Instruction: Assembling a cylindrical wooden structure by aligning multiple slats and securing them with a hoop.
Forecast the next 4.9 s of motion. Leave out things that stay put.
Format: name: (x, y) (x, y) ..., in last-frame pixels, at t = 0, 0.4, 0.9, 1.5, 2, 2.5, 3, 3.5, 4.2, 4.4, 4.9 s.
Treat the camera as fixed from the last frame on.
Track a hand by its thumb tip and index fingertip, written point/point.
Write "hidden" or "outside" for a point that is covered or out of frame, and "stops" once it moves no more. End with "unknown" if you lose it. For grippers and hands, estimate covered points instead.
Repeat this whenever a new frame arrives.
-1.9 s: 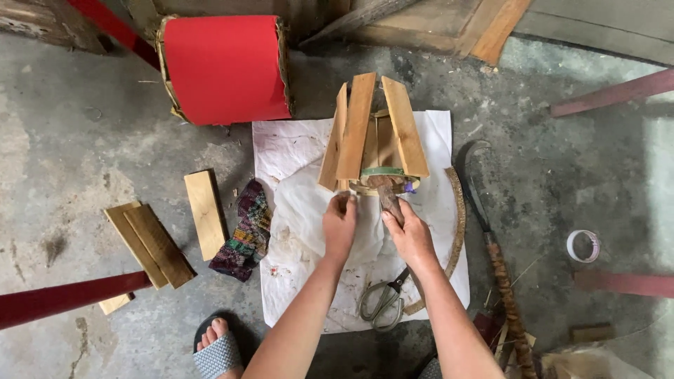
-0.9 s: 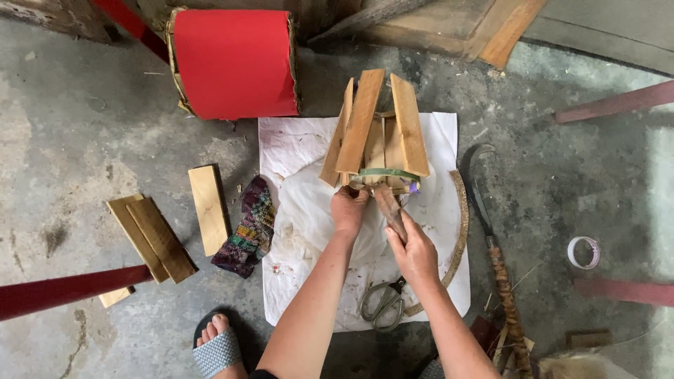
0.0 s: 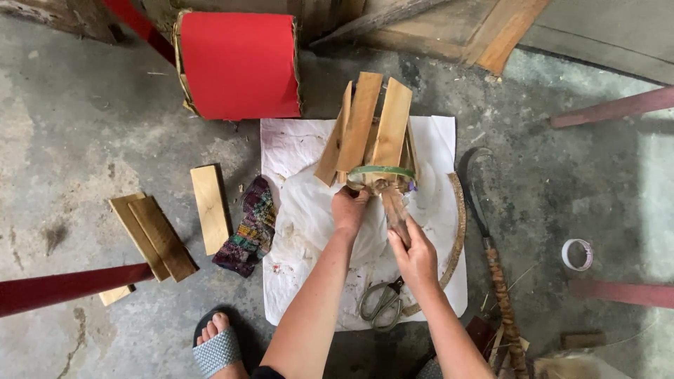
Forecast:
wooden slat cylinder with bamboo hoop: (371, 137) (371, 141) (373, 140) (371, 139) (380, 124) (369, 184) (316, 288) (301, 335) (313, 308) (310, 307) (307, 305)
wooden-handled hammer: (396, 213) (414, 238) (465, 276) (454, 284) stops
left hand: (365, 188)/(360, 192) (366, 187)/(360, 193) (366, 187)/(364, 190) (370, 181)/(363, 180) (381, 166)/(377, 170) (364, 228)/(356, 224) (316, 334)/(309, 322) (303, 363)/(310, 376) (319, 331)/(311, 332) (312, 344)/(302, 343) (298, 373)/(293, 368)
right hand: (387, 232)/(402, 213) (410, 263)/(420, 240) (458, 285)/(476, 274) (400, 168)/(403, 161) (414, 151)/(411, 140) (409, 231)/(403, 220) (358, 332)/(353, 320) (343, 352)/(338, 347) (350, 307)/(350, 303) (343, 303)/(345, 298) (342, 306)/(343, 300)

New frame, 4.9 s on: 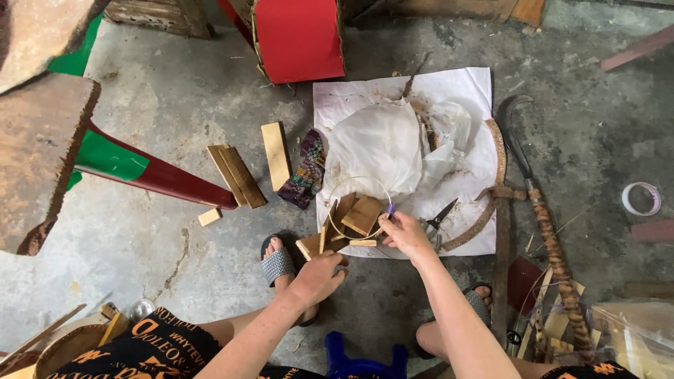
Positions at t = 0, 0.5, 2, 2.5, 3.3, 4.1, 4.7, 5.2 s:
wooden slat cylinder with bamboo hoop: (350, 221) (353, 222) (359, 215) (360, 213) (364, 215) (358, 216) stops
left hand: (342, 271)/(338, 270) (318, 272)/(287, 253) (335, 200)/(336, 191) (340, 205)/(348, 189) (365, 195)/(365, 187) (373, 181)/(373, 177) (372, 176)/(372, 174) (390, 212)/(397, 184)
right hand: (379, 220)/(381, 221) (381, 220)/(382, 221) (390, 217)/(389, 216) (392, 216)/(391, 215) (397, 219)/(394, 217) (385, 223)/(383, 221) (387, 217)/(394, 195) (383, 214)/(390, 198)

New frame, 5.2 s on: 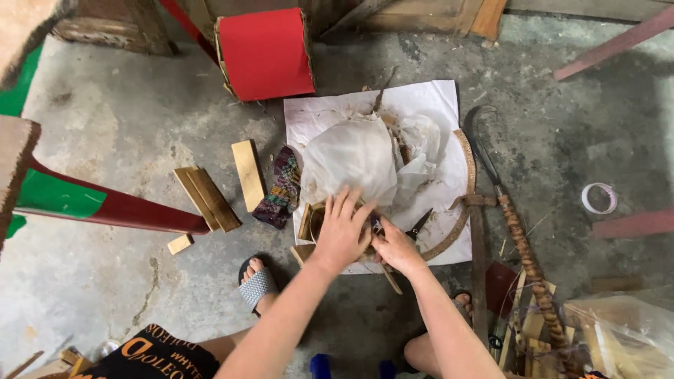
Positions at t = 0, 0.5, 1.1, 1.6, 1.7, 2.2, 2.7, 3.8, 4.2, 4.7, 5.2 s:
wooden slat cylinder with bamboo hoop: (337, 232) (333, 228) (327, 232) (326, 232) (325, 231) (325, 234) (321, 238) stops
loose wooden slat: (391, 278) (391, 278) (375, 257) (377, 249) (377, 248) (376, 242) (376, 242) (371, 243) (368, 242) (368, 243) (374, 236)
left hand: (369, 231)/(374, 202) (367, 251)/(357, 222) (354, 258)/(350, 230) (352, 256)/(352, 226) (354, 256)/(353, 226) (350, 260)/(352, 234) (342, 269)/(340, 246) (353, 268)/(350, 242) (357, 261)/(347, 233) (353, 260)/(346, 247) (347, 262)/(340, 251)
right hand: (363, 233)/(368, 214) (359, 232)/(365, 215) (382, 287)/(388, 273) (392, 269)/(399, 264) (391, 264)/(397, 260) (387, 258)/(387, 256) (389, 258)/(389, 256) (368, 242)/(367, 233) (366, 236)/(368, 230) (369, 259)/(365, 240) (381, 250)/(377, 236)

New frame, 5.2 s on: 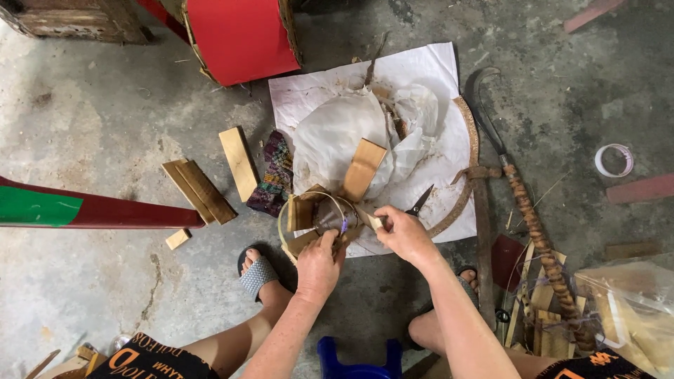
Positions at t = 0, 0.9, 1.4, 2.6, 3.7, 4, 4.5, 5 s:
wooden slat cylinder with bamboo hoop: (316, 224) (318, 221) (321, 223) (329, 223) (339, 226) stops
loose wooden slat: (363, 169) (363, 169) (363, 169) (343, 193) hidden hidden hidden hidden
left hand: (343, 246)/(336, 236) (365, 231)/(347, 217) (371, 233)/(351, 217) (369, 228)/(353, 219) (338, 197)/(344, 187) (340, 195)/(346, 188) (281, 217)/(254, 204) (324, 237)/(295, 218)
right hand: (377, 232)/(373, 218) (368, 212)/(366, 203) (371, 209)/(367, 206) (343, 202)/(344, 191) (368, 189)/(353, 180) (350, 205)/(351, 184) stops

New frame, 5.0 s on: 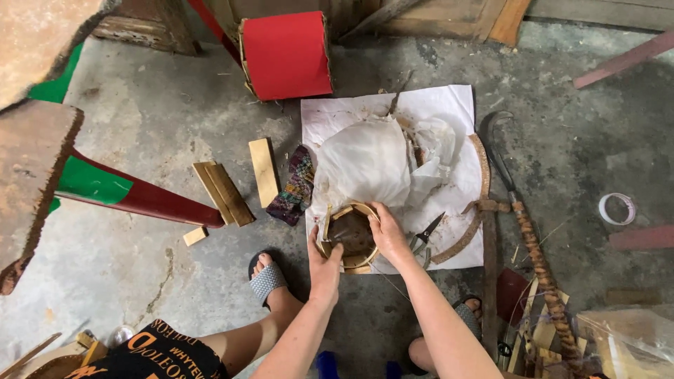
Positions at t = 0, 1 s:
left hand: (341, 244)/(314, 224) (328, 222)/(329, 212)

